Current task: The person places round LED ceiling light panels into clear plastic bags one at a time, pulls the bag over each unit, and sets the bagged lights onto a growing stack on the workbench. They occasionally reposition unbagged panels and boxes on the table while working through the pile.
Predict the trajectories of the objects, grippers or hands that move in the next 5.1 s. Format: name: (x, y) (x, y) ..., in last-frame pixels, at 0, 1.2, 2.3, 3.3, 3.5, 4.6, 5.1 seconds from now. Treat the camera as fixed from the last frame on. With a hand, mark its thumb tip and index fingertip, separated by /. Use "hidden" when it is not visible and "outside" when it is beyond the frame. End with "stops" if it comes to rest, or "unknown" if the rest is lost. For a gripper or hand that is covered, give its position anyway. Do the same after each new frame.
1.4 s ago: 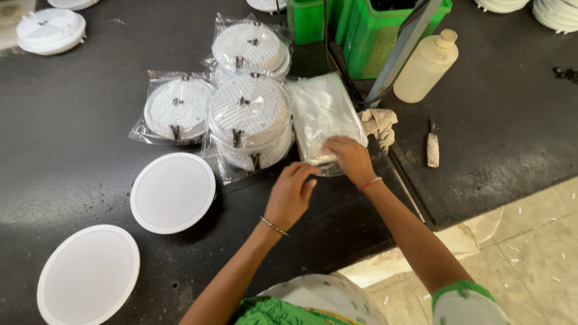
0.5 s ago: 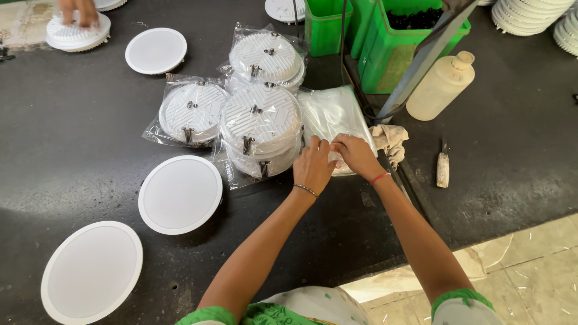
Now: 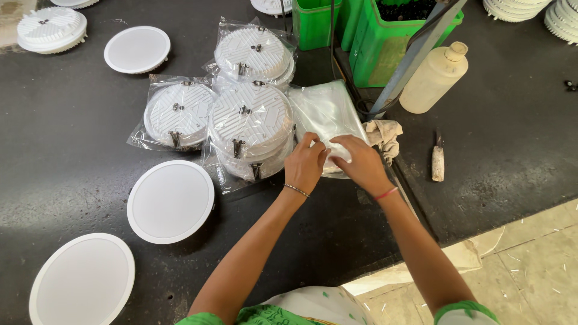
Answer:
round white LED panel: (82, 283) (82, 283) (82, 283) (82, 283) (82, 283) (68, 296) (188, 278)
clear plastic bag: (327, 122) (427, 184) (210, 268) outside outside outside outside
left hand: (326, 150)/(323, 150) (349, 177)/(339, 157) (122, 239)/(123, 233) outside outside outside outside
right hand: (333, 157)/(334, 145) (528, 181)/(518, 189) (225, 199)/(227, 191) outside/(36, 251) outside outside (193, 258)/(189, 252)

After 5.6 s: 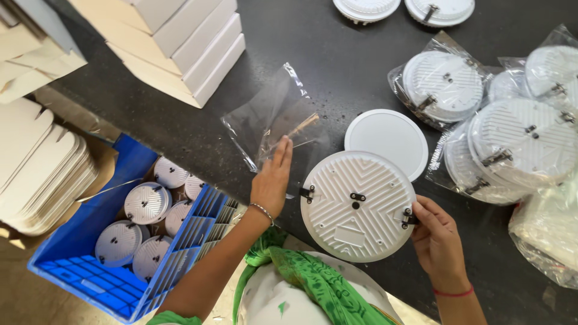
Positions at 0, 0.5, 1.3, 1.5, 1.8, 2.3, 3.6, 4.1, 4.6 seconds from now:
round white LED panel: (358, 206) (334, 194) (287, 175) (274, 172) (276, 171) (313, 152) (308, 209) (303, 209) (317, 217)
clear plastic bag: (274, 122) (254, 151) (238, 148) (229, 156) (246, 157) (301, 131) (313, 188) (306, 198) (320, 208)
left hand: (273, 180)/(288, 141) (281, 197)/(290, 163) (262, 197)/(281, 160) (260, 190)/(280, 155) (260, 185)/(283, 149) (281, 190)/(313, 161) (264, 139)/(271, 150) (281, 148)/(275, 148) (295, 215)/(305, 165)
right hand: (419, 207)/(406, 198) (377, 202)/(367, 196) (321, 183)/(313, 178) (310, 175)/(303, 171) (310, 177)/(304, 171) (338, 173)/(334, 165) (326, 167)/(314, 163) (307, 172)/(308, 175) (319, 163)/(318, 178)

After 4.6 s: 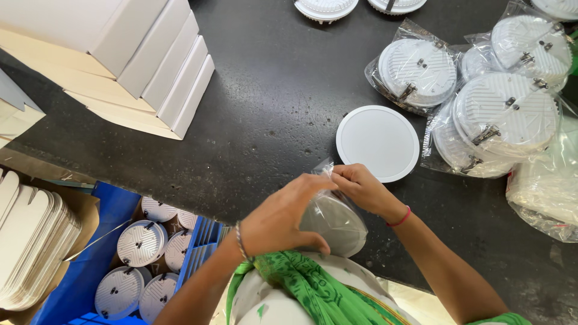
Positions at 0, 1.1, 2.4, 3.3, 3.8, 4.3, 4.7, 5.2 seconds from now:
round white LED panel: (332, 226) (312, 223) (439, 55) stops
clear plastic bag: (331, 215) (314, 217) (439, 56) stops
clear plastic bag: hidden hidden hidden (571, 176) outside outside (464, 224) (375, 212)
left hand: (327, 241)/(326, 187) (299, 190)/(316, 182) (250, 185)/(249, 164) (519, 308)/(532, 298) (522, 277)/(532, 268) (563, 265)/(576, 239) (438, 192)/(424, 190) (364, 198)/(332, 152)
right hand: (329, 175)/(331, 190) (324, 193)/(318, 186) (417, 91)/(420, 88) (555, 197)/(567, 191) (571, 200)/outside (574, 266)/(570, 258) (539, 249)/(530, 205) (396, 178)/(395, 169)

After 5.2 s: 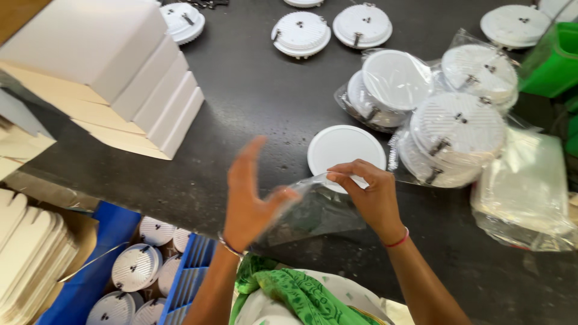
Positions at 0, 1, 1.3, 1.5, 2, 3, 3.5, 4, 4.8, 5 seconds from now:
round white LED panel: (346, 155) (346, 155) (346, 155) (346, 155) (346, 155) (353, 181) (357, 220) (333, 223) (314, 215) (312, 208)
clear plastic bag: (316, 209) (242, 188) (240, 171) (209, 111) (233, 171) (241, 167) (242, 164) (236, 160) (233, 155) (232, 154)
left hand: (295, 191)/(265, 152) (200, 151)/(208, 159) (190, 122)/(190, 135) (154, 117)/(142, 126) (232, 229)/(241, 210) (262, 207)/(266, 201) (274, 202)/(276, 200) (279, 213)/(274, 180) (272, 202)/(273, 173) (272, 202)/(273, 173)
right hand: (333, 177)/(332, 170) (284, 136)/(285, 155) (266, 102)/(260, 99) (269, 76)/(264, 78) (319, 197)/(316, 186) (389, 178)/(378, 172) (407, 222)/(393, 212) (379, 220)/(365, 211) (354, 210)/(342, 200) (350, 203)/(339, 194)

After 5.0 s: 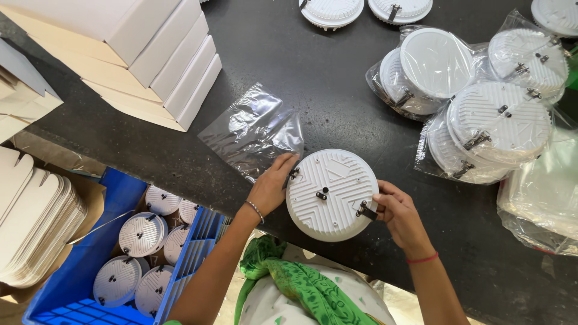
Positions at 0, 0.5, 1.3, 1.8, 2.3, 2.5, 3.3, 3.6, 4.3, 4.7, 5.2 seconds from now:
round white LED panel: (332, 194) (335, 184) (362, 197) (324, 195) (314, 180) (312, 176) (307, 147) (304, 140) (317, 150) (316, 205) (315, 215)
clear plastic bag: (255, 133) (254, 137) (242, 155) (251, 162) (289, 163) (300, 158) (310, 145) (309, 149) (328, 145) (317, 194) (316, 207)
left hand: (293, 186)/(297, 156) (282, 172)/(286, 162) (287, 164)/(310, 145) (295, 177)/(315, 149) (323, 185)/(344, 159) (345, 190)/(359, 163) (304, 186)/(319, 177) (301, 195)/(299, 189) (285, 138)/(282, 132) (287, 154)/(283, 154) (309, 158)/(305, 152)
right hand: (378, 195)/(365, 184) (377, 189)/(366, 181) (418, 201)/(403, 186) (365, 188)/(353, 180) (352, 189)/(344, 181) (349, 189)/(341, 181) (337, 161)/(331, 153) (338, 151)/(332, 144) (420, 124)/(408, 118) (329, 176)/(318, 167) (316, 183)/(313, 174)

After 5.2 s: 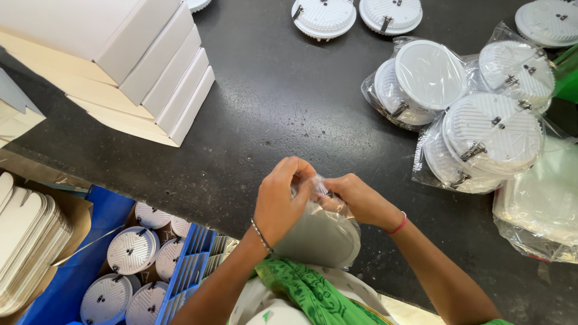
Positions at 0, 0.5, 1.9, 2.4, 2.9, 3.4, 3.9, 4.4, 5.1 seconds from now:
round white LED panel: (318, 235) (318, 236) (307, 234) (310, 220) (420, 56) (426, 68) stops
clear plastic bag: (318, 224) (320, 227) (307, 228) (309, 214) (420, 59) (425, 70) stops
round white LED panel: (324, 15) (324, 15) (324, 15) (324, 15) (324, 15) (324, 15) (321, 17) (307, 151) (276, 169)
round white LED panel: (391, 13) (391, 13) (391, 13) (391, 13) (391, 13) (391, 13) (391, 13) (391, 13) (385, 161)
left hand: (313, 180)/(309, 173) (327, 194)/(324, 188) (304, 197)/(298, 199) (267, 158)/(269, 143) (234, 162)/(238, 159) (209, 168)/(203, 162) (216, 168)/(212, 164) (243, 143)/(247, 137) (234, 154)/(240, 148)
right hand: (319, 203)/(316, 194) (322, 200)/(314, 191) (316, 192)/(316, 204) (320, 190)/(318, 181) (402, 81)/(414, 61) (323, 44)/(330, 36) (327, 20)/(332, 17) (331, 148)/(328, 141) (392, 172)/(386, 152)

